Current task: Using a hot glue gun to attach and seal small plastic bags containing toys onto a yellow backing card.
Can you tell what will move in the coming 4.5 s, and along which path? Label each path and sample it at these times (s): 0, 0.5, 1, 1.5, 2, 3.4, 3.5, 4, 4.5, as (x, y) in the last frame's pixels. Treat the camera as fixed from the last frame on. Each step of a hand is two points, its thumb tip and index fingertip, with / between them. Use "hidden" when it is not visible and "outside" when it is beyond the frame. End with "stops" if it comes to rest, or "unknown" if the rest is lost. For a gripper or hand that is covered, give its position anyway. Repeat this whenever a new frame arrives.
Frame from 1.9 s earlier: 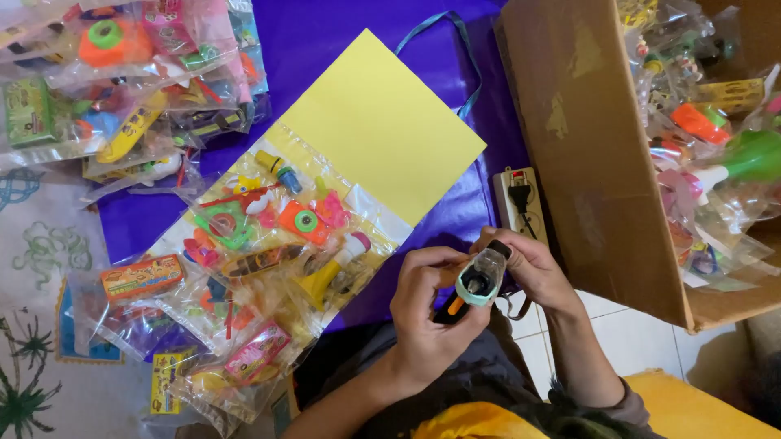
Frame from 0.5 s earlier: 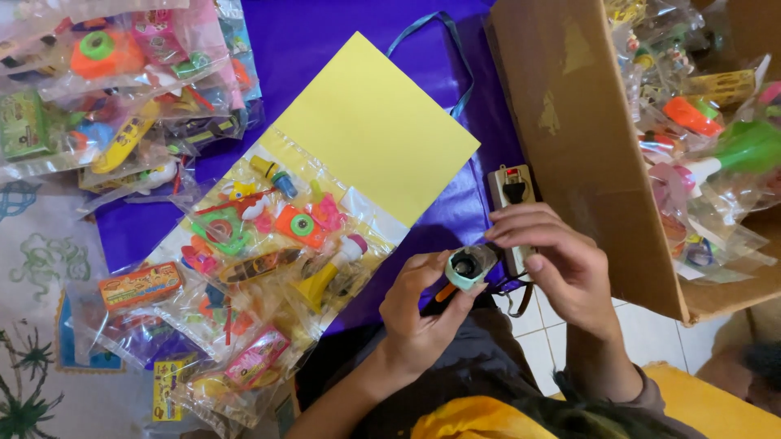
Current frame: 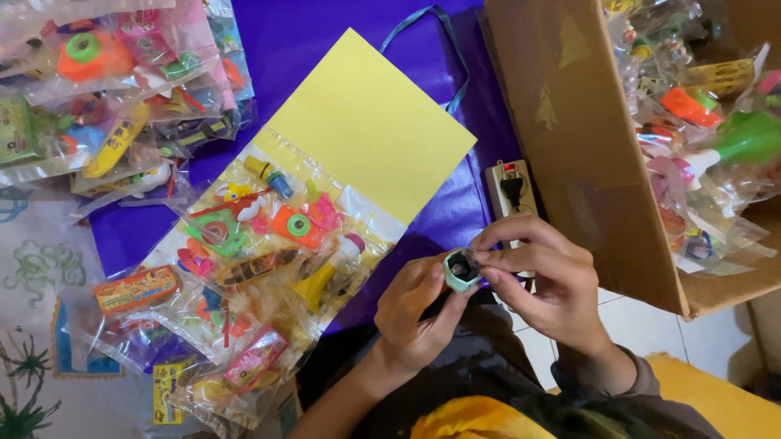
black and mint hot glue gun: (459, 273) (465, 272) (461, 273) (460, 267) (459, 266) (475, 256) (476, 259) (485, 266) (486, 266)
left hand: (471, 284)/(446, 267) (465, 280)/(453, 265) (463, 283)/(452, 267) (465, 275)/(449, 263) (469, 275)/(448, 259) (463, 271)/(453, 254) (467, 275)/(454, 260) (490, 289)/(446, 251) (494, 287)/(447, 241)
right hand: (480, 276)/(484, 271) (482, 272)/(483, 255) (480, 274)/(479, 256) (477, 267)/(485, 253) (474, 260)/(486, 254) (475, 270)/(453, 227) (476, 272)/(455, 225) (491, 282)/(469, 240) (497, 277)/(480, 243)

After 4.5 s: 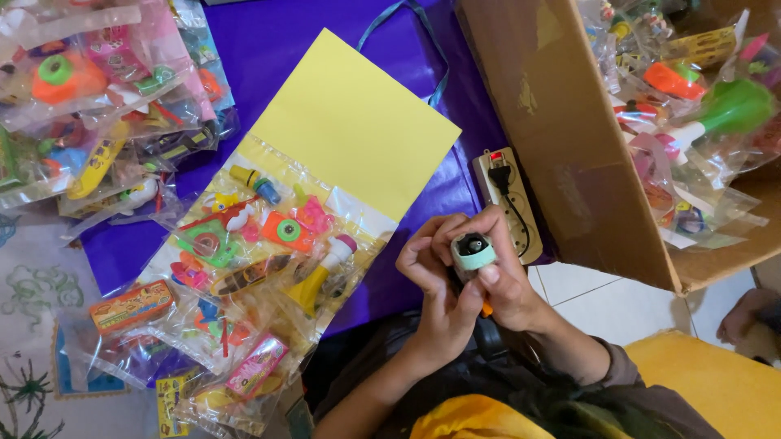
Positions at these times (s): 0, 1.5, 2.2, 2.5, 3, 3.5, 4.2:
black and mint hot glue gun: (472, 260) (467, 259) (470, 258) (480, 278) (479, 285) (480, 278) (473, 266)
left hand: (483, 280)/(433, 239) (460, 273)/(431, 224) (463, 267)/(434, 222) (463, 270)/(447, 233) (463, 277)/(449, 245) (459, 269)/(450, 251) (458, 281)/(450, 264)
right hand: (481, 270)/(465, 238) (486, 261)/(454, 241) (488, 265)/(451, 244) (483, 303)/(437, 262) (456, 313)/(447, 257) (465, 306)/(448, 256) (457, 290)/(448, 237)

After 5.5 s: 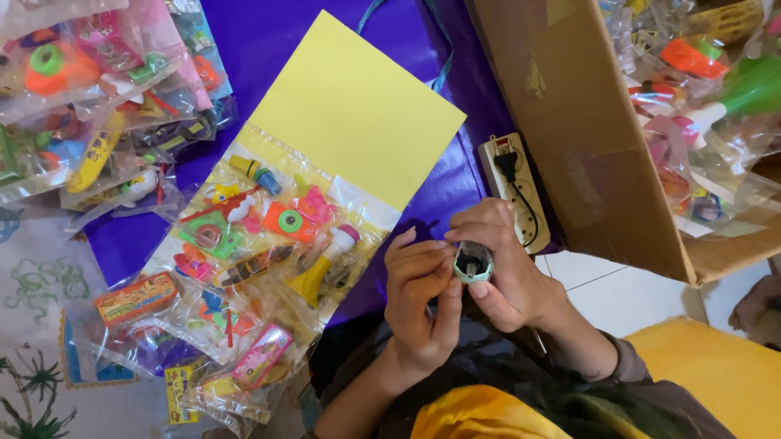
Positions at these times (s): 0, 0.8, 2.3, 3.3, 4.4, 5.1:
black and mint hot glue gun: (472, 263) (455, 244) (459, 241) (466, 237) (477, 261) (469, 253)
left hand: (460, 279)/(451, 281) (452, 264)/(437, 260) (448, 249)/(438, 258) (461, 247)/(449, 247) (475, 277)/(466, 273) (471, 277)/(463, 260)
right hand: (472, 282)/(453, 234) (460, 263)/(441, 215) (472, 254)/(440, 212) (484, 252)/(454, 198) (495, 281)/(468, 230) (485, 271)/(479, 226)

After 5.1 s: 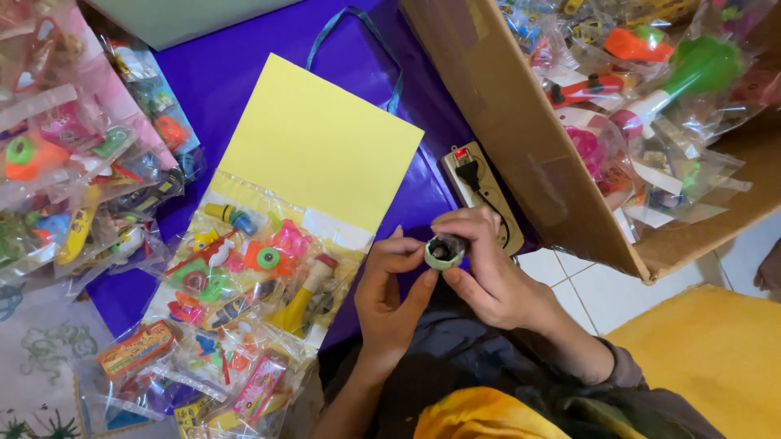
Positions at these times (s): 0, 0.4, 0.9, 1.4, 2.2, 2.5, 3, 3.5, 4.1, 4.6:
black and mint hot glue gun: (444, 254) (425, 236) (399, 213) (412, 215) stops
bagged yellow toy trumpet: (303, 295) (303, 295) (303, 295) (303, 295) (303, 295) (303, 295) (303, 295) (297, 304) (329, 288) (321, 276)
left hand: (436, 279)/(424, 264) (392, 261)/(385, 234) (343, 246)/(316, 227) (329, 229)/(316, 211) (302, 253)/(287, 223) (253, 311)/(230, 292) (280, 317)/(240, 296) (264, 324)/(250, 302) (271, 343)/(255, 301) (234, 346)/(231, 317)
right hand: (449, 272)/(437, 228) (418, 228)/(420, 201) (385, 202)/(390, 166) (365, 258)/(349, 237) (356, 248)/(335, 223) (350, 245)/(319, 219) (349, 249)/(326, 227) (346, 306)/(298, 273) (361, 298)/(315, 251) (342, 289)/(328, 261)

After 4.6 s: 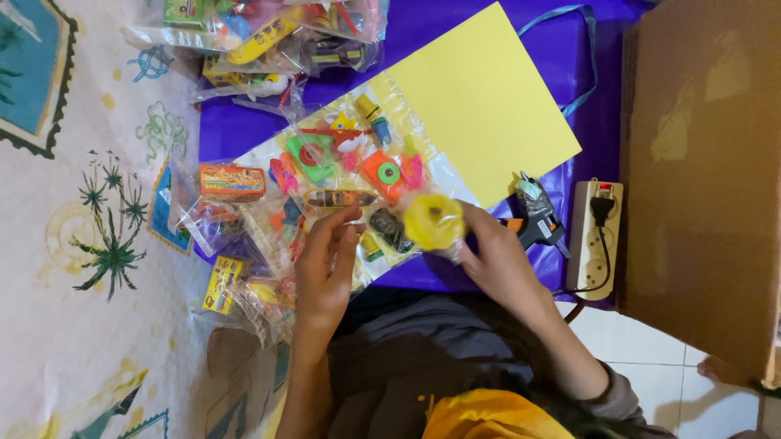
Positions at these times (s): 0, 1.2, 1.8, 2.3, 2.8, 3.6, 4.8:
left hand: (351, 232)/(358, 206) (475, 230)/(471, 193) (476, 229)/(469, 195) (486, 219)/(465, 195) (478, 209)/(461, 177) (461, 209)/(451, 183) (650, 349)/(684, 327)
right hand: (453, 241)/(452, 210) (522, 249)/(501, 219) (529, 253)/(512, 230) (538, 277)/(528, 274) (570, 283)/(560, 283) outside (707, 302)/(716, 260)

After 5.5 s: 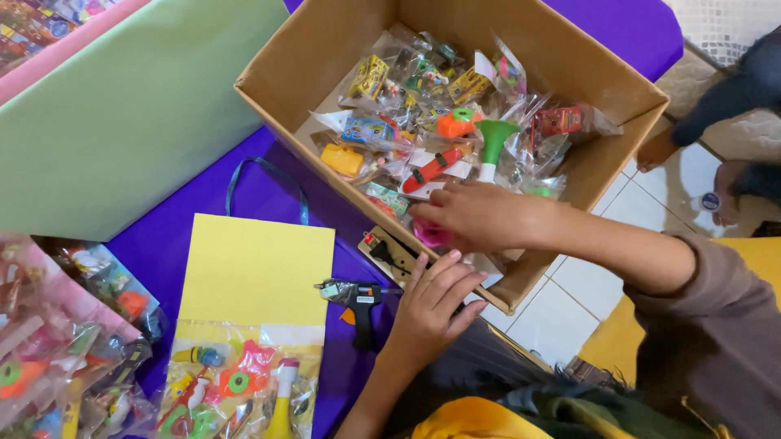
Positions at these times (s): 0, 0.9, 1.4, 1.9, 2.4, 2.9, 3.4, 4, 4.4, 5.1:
bagged green toy trumpet: (492, 152) (492, 152) (492, 152) (492, 152) (492, 152) (492, 152) (482, 160) (384, 142) stops
bagged red toy skateboard: (431, 171) hidden hidden (417, 196) (387, 188) (370, 173) stops
left hand: (482, 302)/(482, 274) (472, 305)/(478, 281) (472, 305)/(478, 282) (469, 304)/(475, 283) (468, 305)/(473, 284) (473, 308)/(478, 283) (469, 305)/(473, 278) (470, 305)/(474, 278) (472, 306)/(476, 279) (408, 313)/(399, 273)
right hand: (455, 239)/(420, 211) (393, 200)/(402, 197) (389, 211)/(372, 218) (419, 214)/(410, 176) (396, 198)/(380, 185) (489, 210)/(459, 144) (455, 215)/(442, 202) (502, 188)/(495, 170) (498, 220)/(466, 195) (469, 254)/(453, 252)

